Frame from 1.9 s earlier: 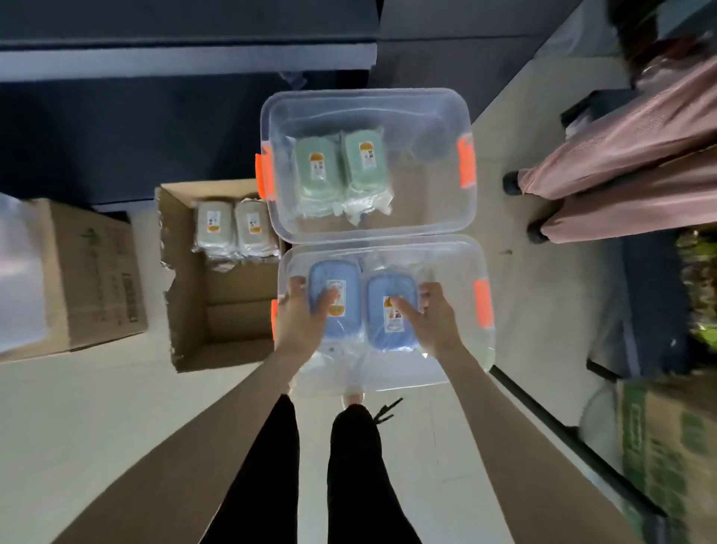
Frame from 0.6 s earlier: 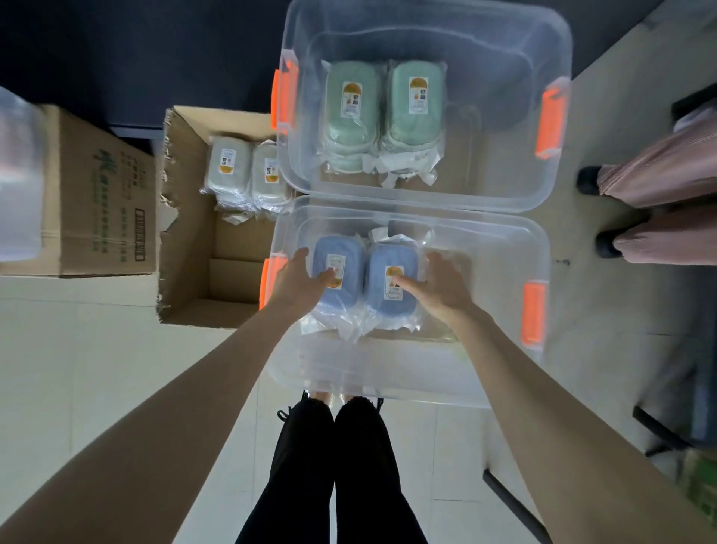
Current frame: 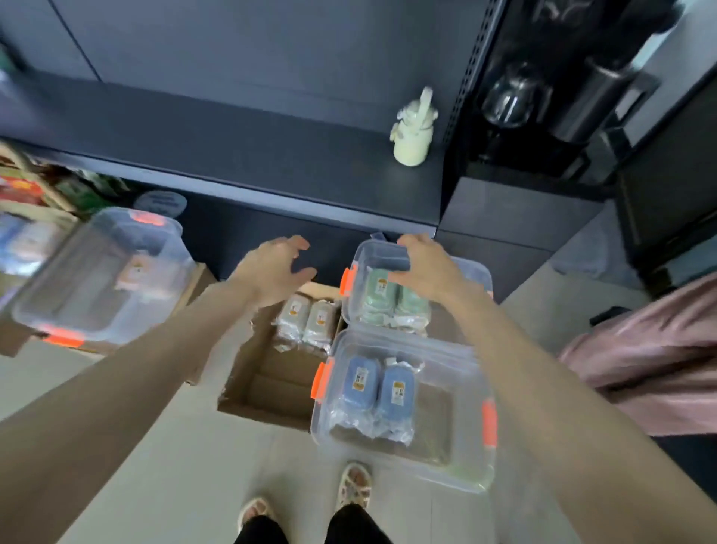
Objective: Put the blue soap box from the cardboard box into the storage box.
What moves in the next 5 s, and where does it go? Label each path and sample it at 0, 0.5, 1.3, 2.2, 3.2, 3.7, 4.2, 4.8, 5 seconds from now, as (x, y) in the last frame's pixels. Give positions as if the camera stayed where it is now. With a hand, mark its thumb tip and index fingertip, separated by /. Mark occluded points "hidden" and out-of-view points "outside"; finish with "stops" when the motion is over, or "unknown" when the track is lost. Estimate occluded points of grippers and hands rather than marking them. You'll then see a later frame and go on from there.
left hand: (313, 267)/(307, 243) outside outside outside outside outside outside outside outside
right hand: (389, 272)/(399, 245) (30, 91)/(44, 2) outside outside outside outside outside outside outside

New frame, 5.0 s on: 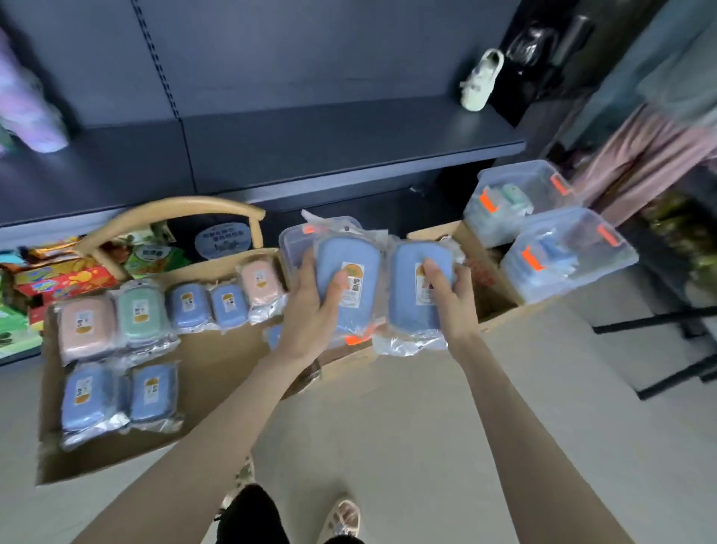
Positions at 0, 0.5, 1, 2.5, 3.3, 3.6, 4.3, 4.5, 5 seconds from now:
blue soap box: (347, 283) (572, 117) (691, 75) (578, 225) (557, 248) (557, 248) (550, 252) stops
blue soap box: (420, 286) (650, 141) outside (599, 221) (564, 252) (562, 254) (573, 244) (570, 249) (574, 251)
left hand: (343, 266)/(322, 243) (586, 94)/(543, 65) (701, 74)/(673, 52) (586, 214)/(562, 215) (566, 232)/(547, 242) (567, 232)/(548, 242) (570, 239)/(568, 244) (570, 240)/(566, 244) (584, 212)/(570, 206)
right hand: (425, 260)/(436, 260) (666, 114)/(660, 123) outside (599, 210)/(599, 213) (563, 243)/(566, 244) (562, 245)/(563, 246) (579, 238)/(575, 236) (573, 245)/(572, 244) (601, 212)/(589, 206)

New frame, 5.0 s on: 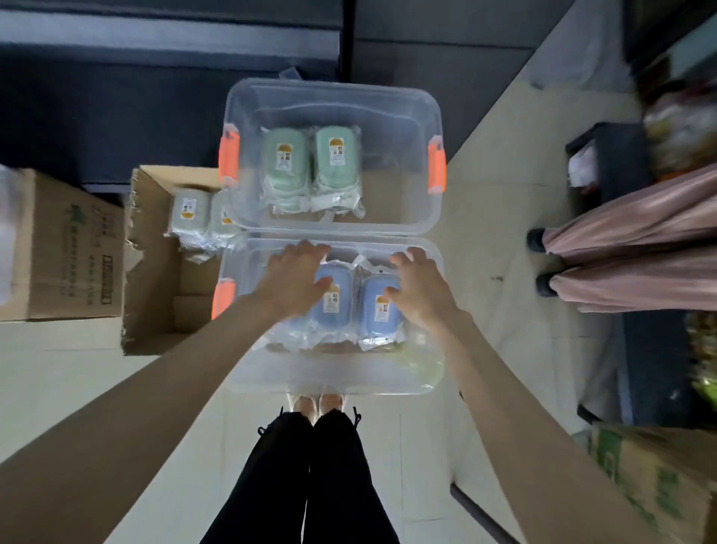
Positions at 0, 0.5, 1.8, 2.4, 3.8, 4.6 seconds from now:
left hand: (329, 271)/(328, 242) outside unknown
right hand: (387, 283)/(390, 253) (29, 105)/outside unknown

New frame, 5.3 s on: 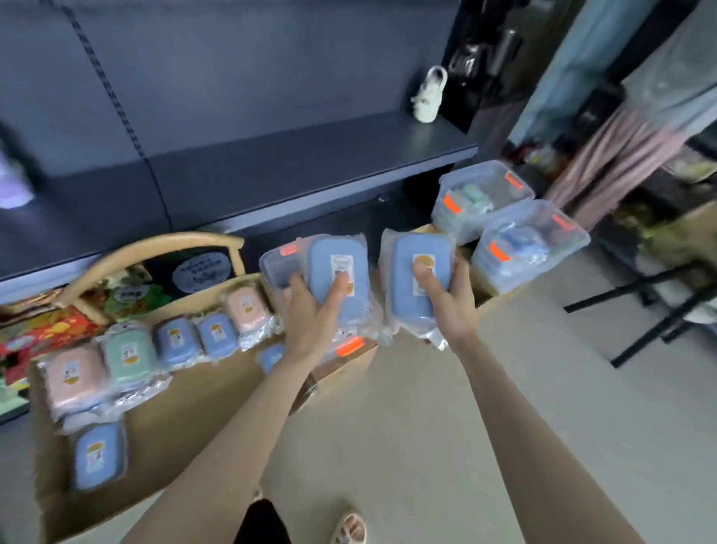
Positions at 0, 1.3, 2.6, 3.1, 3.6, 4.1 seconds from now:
blue soap box: (338, 278) (598, 129) (535, 216) (524, 227) (527, 226) (533, 220)
blue soap box: (420, 277) (642, 129) (547, 214) (530, 232) (535, 230) (543, 218)
left hand: (346, 272)/(321, 267) (595, 120)/(572, 121) (533, 215)/(525, 223) (523, 226)/(514, 235) (526, 224)/(512, 232) (532, 220)/(516, 224)
right hand: (417, 262)/(431, 260) (640, 121)/(639, 129) (545, 211)/(547, 212) (530, 230)/(532, 230) (534, 226)/(535, 226) (548, 218)/(539, 214)

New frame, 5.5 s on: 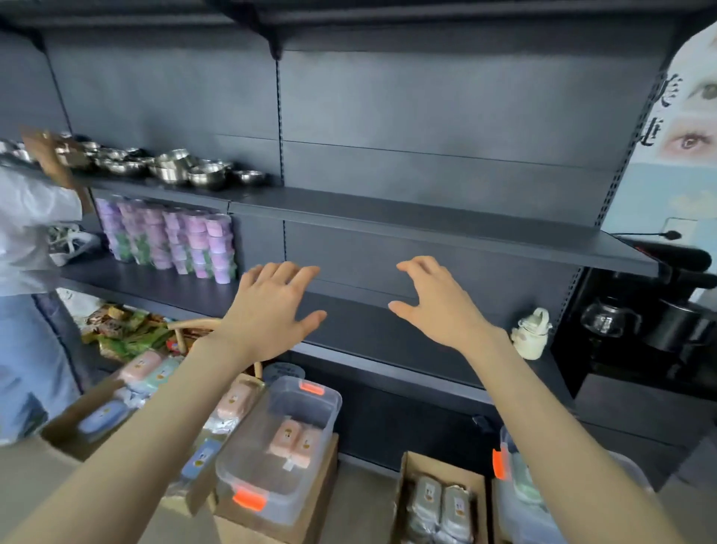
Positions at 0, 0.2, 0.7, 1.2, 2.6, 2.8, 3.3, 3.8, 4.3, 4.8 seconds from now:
blue soap box: hidden hidden (196, 390) (196, 390) (196, 390) (196, 390) (184, 410) (169, 412) (178, 384) (234, 367)
blue soap box: hidden (210, 404) (210, 404) (210, 404) (210, 404) (210, 404) (196, 419) (176, 421) (193, 400) (263, 400)
green soap box: (160, 374) (160, 374) (160, 374) (160, 374) (160, 374) (160, 374) (166, 405) (173, 410) (188, 435) (188, 435)
left hand: (328, 305)/(319, 258) (270, 285)/(266, 245) (146, 276)/(144, 247) (121, 307)/(130, 290) (188, 385)/(187, 379) (193, 387)/(185, 384) (184, 399)/(174, 402) (171, 402)/(163, 408) (176, 372)/(176, 379) (229, 351)/(230, 355)
right hand: (389, 298)/(397, 259) (324, 279)/(334, 244) (196, 268)/(208, 244) (158, 309)/(176, 294) (201, 394)/(221, 396) (203, 397)/(225, 403) (196, 411)/(211, 420) (181, 413)/(183, 421) (200, 388)/(210, 398) (269, 383)/(288, 396)

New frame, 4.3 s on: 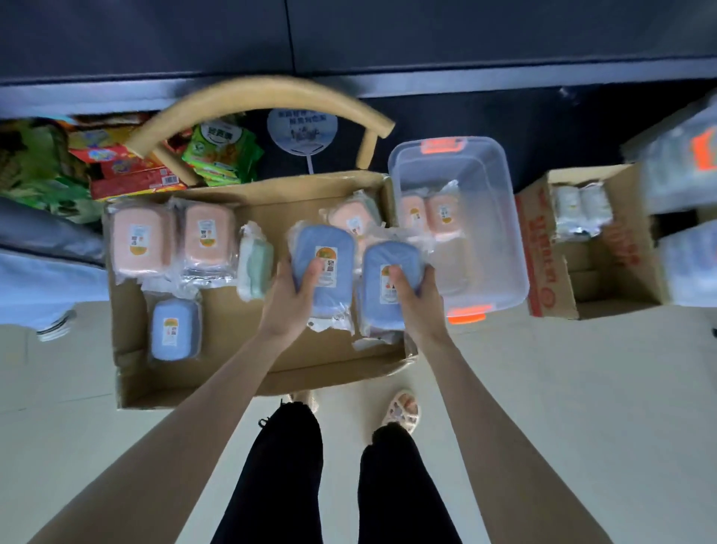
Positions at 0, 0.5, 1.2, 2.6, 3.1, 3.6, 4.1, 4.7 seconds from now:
blue soap box: (324, 270) (625, 256) outside outside outside outside outside outside
blue soap box: (390, 285) outside outside outside outside outside outside outside
left hand: (317, 259)/(309, 262) (679, 245)/(595, 229) outside outside outside outside outside outside
right hand: (390, 264)/(404, 265) outside outside outside outside outside outside outside

